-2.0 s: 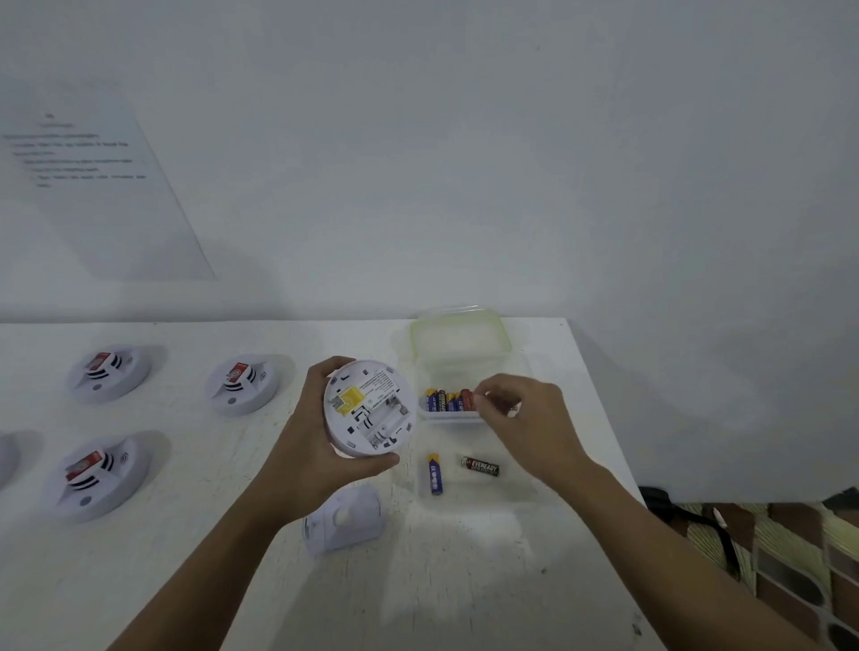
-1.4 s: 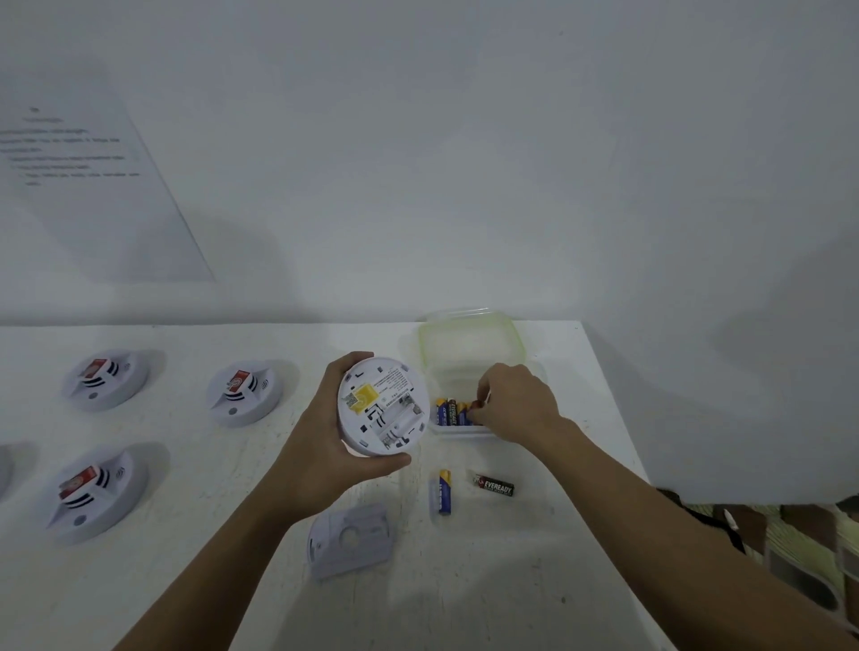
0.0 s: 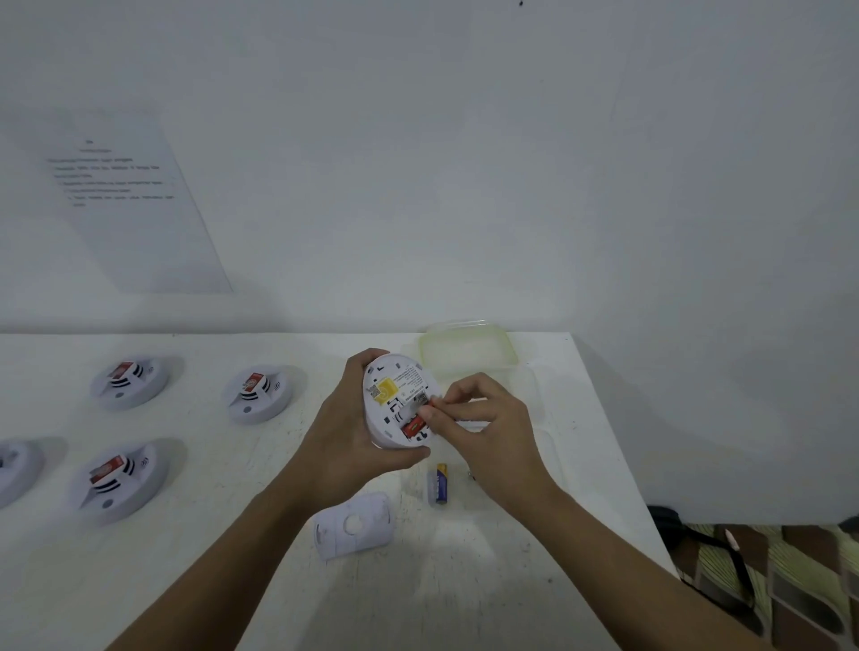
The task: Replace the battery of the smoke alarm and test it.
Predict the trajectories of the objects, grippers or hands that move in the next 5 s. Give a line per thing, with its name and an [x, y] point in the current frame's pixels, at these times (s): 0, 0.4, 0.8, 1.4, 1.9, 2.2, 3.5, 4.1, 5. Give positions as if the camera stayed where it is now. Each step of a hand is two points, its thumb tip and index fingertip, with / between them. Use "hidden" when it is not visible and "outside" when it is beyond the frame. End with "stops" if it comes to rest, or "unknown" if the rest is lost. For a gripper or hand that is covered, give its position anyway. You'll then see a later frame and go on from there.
white round smoke alarm: [401, 401] [401, 400] [395, 393] [374, 379] [385, 382] [390, 379] [424, 397] [422, 401] [228, 443]
red AA battery: [416, 424] [414, 425] [409, 419] [390, 394] [399, 399] [404, 397] [437, 420] [434, 426] [248, 461]
blue and yellow AA battery: [460, 413] [460, 413] [460, 413] [460, 413] [452, 413] [462, 391] [434, 403] [430, 411] [239, 450]
left hand: [432, 451]/[399, 362] [431, 447]/[397, 357] [424, 441]/[395, 354] [399, 424]/[370, 345] [408, 426]/[382, 348] [410, 425]/[385, 345] [447, 445]/[424, 357] [445, 450]/[422, 362] [256, 499]/[232, 395]
right hand: [424, 410]/[425, 400] [428, 408]/[427, 397] [422, 409]/[421, 418] [457, 400]/[456, 392] [453, 412]/[458, 405] [461, 382]/[465, 379] [419, 418]/[442, 370] [429, 413]/[439, 382] [343, 543]/[340, 473]

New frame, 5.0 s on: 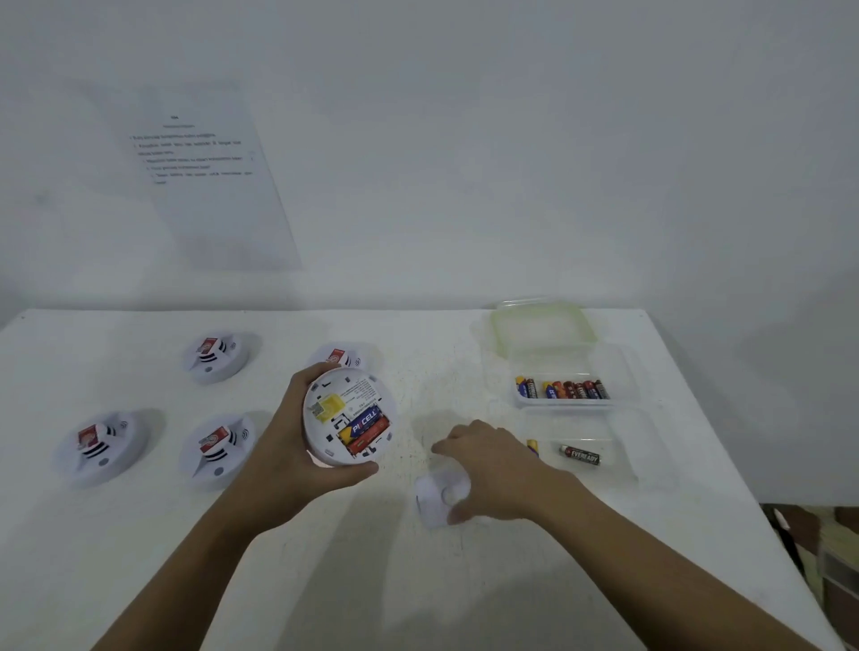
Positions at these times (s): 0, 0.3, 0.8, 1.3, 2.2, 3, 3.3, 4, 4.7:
white round smoke alarm: [349, 417] [346, 419] [366, 404] [385, 395] [399, 377] [404, 364] [406, 359] [406, 358] [399, 369]
white plastic alarm cover plate: [442, 494] [440, 488] [438, 368] [397, 384] [403, 364] [411, 355] [410, 353] [410, 353] [405, 364]
red AA battery: [368, 435] [364, 438] [384, 422] [393, 416] [408, 405] hidden hidden hidden hidden
blue and yellow AA battery: [360, 424] [357, 427] [378, 411] hidden hidden hidden hidden hidden hidden
left hand: [381, 472]/[347, 371] [374, 475]/[343, 373] [394, 455]/[367, 361] [419, 439]/[384, 350] [423, 420]/[392, 327] unknown
right hand: [446, 515]/[432, 447] [443, 518]/[443, 462] [442, 359]/[432, 359] [384, 402]/[380, 367] [390, 383]/[401, 342] [392, 372]/[408, 329] [389, 369]/[405, 323] [391, 367]/[407, 324] [379, 355]/[418, 347]

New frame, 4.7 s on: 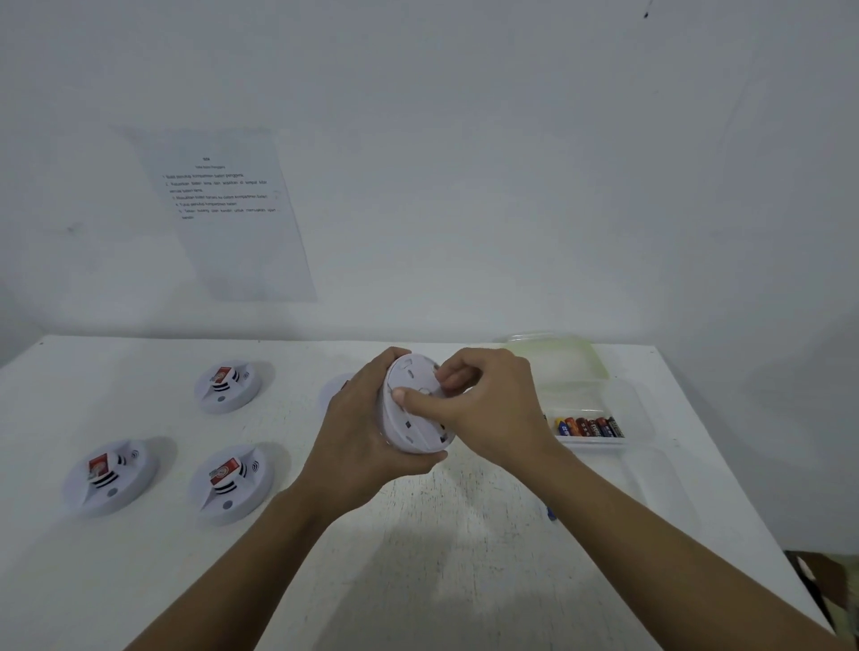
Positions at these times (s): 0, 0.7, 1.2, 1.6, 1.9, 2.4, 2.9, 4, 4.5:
white round smoke alarm: [417, 404] [400, 403] [391, 414] [394, 417] [397, 410] [398, 399] [362, 438] [365, 454] [366, 450]
white plastic alarm cover plate: [423, 400] [414, 401] [404, 411] [404, 412] hidden hidden hidden hidden hidden
left hand: [449, 448]/[430, 367] [442, 451]/[416, 354] [426, 460]/[402, 363] [431, 460]/[405, 372] [419, 454]/[404, 372] [374, 433]/[362, 368] [367, 474]/[349, 394] [371, 488]/[363, 414] [370, 485]/[362, 409]
right hand: [397, 390]/[435, 382] [399, 381]/[422, 357] [388, 405]/[412, 381] [379, 408]/[413, 389] [408, 369]/[406, 370] [429, 387]/[420, 357] [392, 434]/[383, 396] [363, 503]/[386, 412] [363, 499]/[386, 406]

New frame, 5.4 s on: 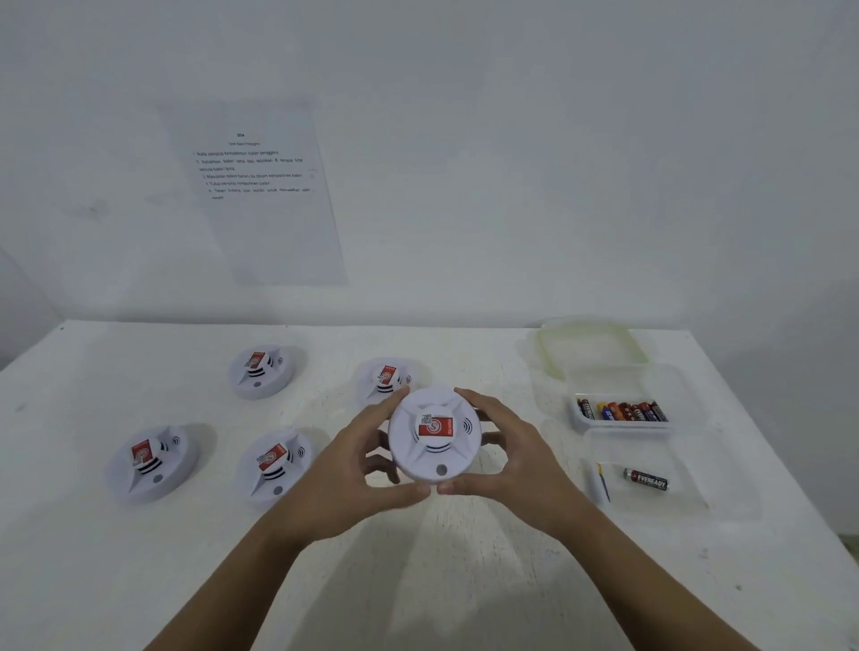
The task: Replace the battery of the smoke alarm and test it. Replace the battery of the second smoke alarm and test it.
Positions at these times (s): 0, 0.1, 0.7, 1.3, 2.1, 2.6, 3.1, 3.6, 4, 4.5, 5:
white round smoke alarm: [435, 434] [433, 437] [434, 456] [431, 463] [432, 473] stops
white round smoke alarm: [388, 380] [388, 380] [388, 380] [388, 380] [388, 380] [388, 380] [385, 372] [382, 365] [401, 323] [471, 342] [542, 382]
left hand: [431, 483]/[415, 390] [431, 493]/[416, 394] [440, 500]/[415, 421] [429, 509]/[414, 432] [435, 501]/[410, 434] [398, 490]/[406, 428] [405, 399]/[382, 351] [402, 382]/[386, 367] [421, 357]/[403, 297] [477, 374]/[456, 306] [538, 434]/[504, 342]
right hand: [435, 483]/[451, 394] [435, 484]/[452, 395] [429, 501]/[447, 422] [428, 509]/[439, 434] [428, 503]/[444, 433] [431, 449]/[444, 407] [416, 377]/[423, 363] [418, 381]/[407, 372] [423, 319]/[423, 295] [480, 336]/[478, 296] [508, 401]/[511, 343]

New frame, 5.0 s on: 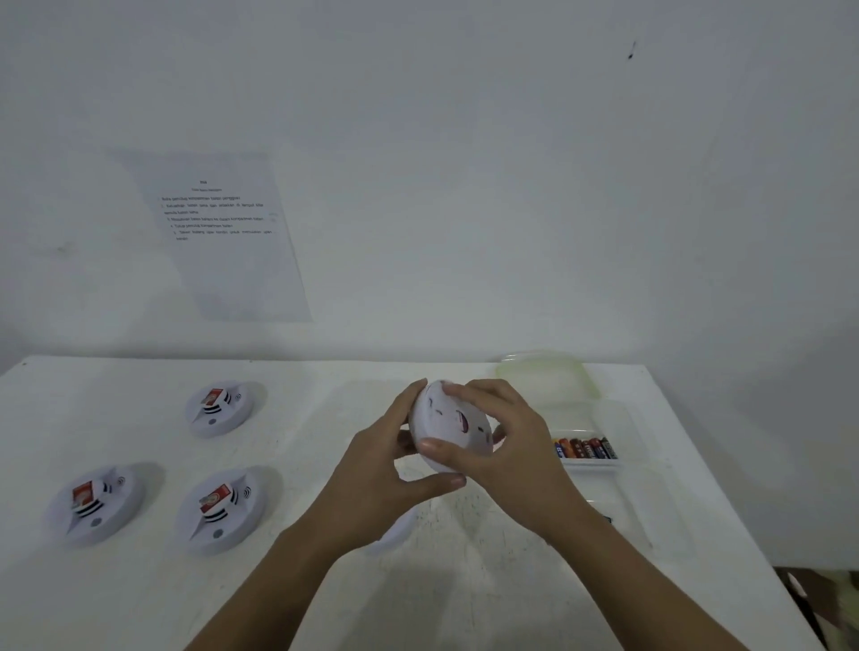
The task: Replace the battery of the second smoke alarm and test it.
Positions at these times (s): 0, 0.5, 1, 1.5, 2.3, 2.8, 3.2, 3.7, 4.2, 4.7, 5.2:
white round smoke alarm: [451, 427] [434, 477] [416, 496] [414, 490] [429, 478] [430, 472] [416, 492] [400, 506] [379, 499] [390, 497] [420, 472]
white plastic alarm cover plate: [460, 423] [436, 471] [420, 491] [420, 486] [433, 472] [435, 466] [422, 487] [459, 461] [461, 546] [450, 570] [457, 572]
red AA battery: hidden hidden hidden hidden hidden hidden hidden [423, 527] [400, 524] [414, 521] [443, 497]
red AA battery: hidden hidden hidden hidden hidden hidden hidden [410, 514] [390, 509] [403, 506] [431, 483]
left hand: [464, 476]/[436, 383] [465, 530]/[424, 433] [444, 539]/[418, 435] [424, 547]/[422, 441] [440, 530]/[443, 425] [439, 525]/[440, 418] [430, 549]/[414, 446] [419, 569]/[402, 454] [394, 568]/[388, 450] [405, 564]/[397, 447] [435, 537]/[422, 420]
right hand: [425, 444]/[440, 384] [422, 506]/[431, 434] [395, 524]/[408, 449] [392, 513]/[408, 453] [420, 510]/[426, 443] [424, 500]/[425, 421] [403, 514]/[412, 440] [446, 480]/[461, 410] [460, 575]/[466, 547] [434, 605]/[438, 563] [488, 464]/[485, 458]

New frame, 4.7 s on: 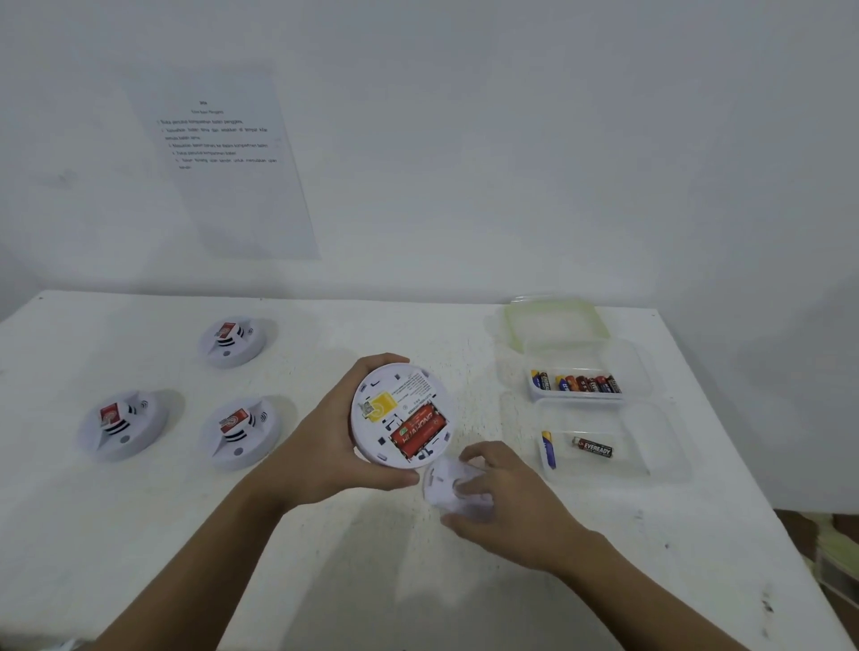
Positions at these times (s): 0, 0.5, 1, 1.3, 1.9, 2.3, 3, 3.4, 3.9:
white round smoke alarm: [401, 416] [430, 393] [461, 383] [471, 393] [474, 382] [478, 376] [530, 381] [521, 377] [528, 401]
red AA battery: [424, 436] [452, 415] [486, 399] [490, 399] [496, 401] [500, 395] [553, 398] [610, 378] [582, 458]
red AA battery: [413, 424] [441, 403] [474, 390] [477, 390] [484, 391] [489, 383] [539, 391] [533, 383] [538, 409]
left hand: [415, 474]/[408, 370] [444, 451]/[432, 345] [483, 434]/[463, 340] [481, 444]/[478, 353] [490, 435]/[482, 344] [495, 426]/[481, 336] [551, 431]/[529, 340] [543, 428]/[521, 339] [546, 454]/[528, 364]
right hand: [441, 515]/[445, 482] [497, 386]/[494, 379] [474, 416]/[487, 384] [479, 431]/[485, 409] [487, 403]/[502, 391] [494, 392]/[508, 369] [549, 374]/[562, 378] [609, 367]/[612, 360] [575, 413]/[569, 408]

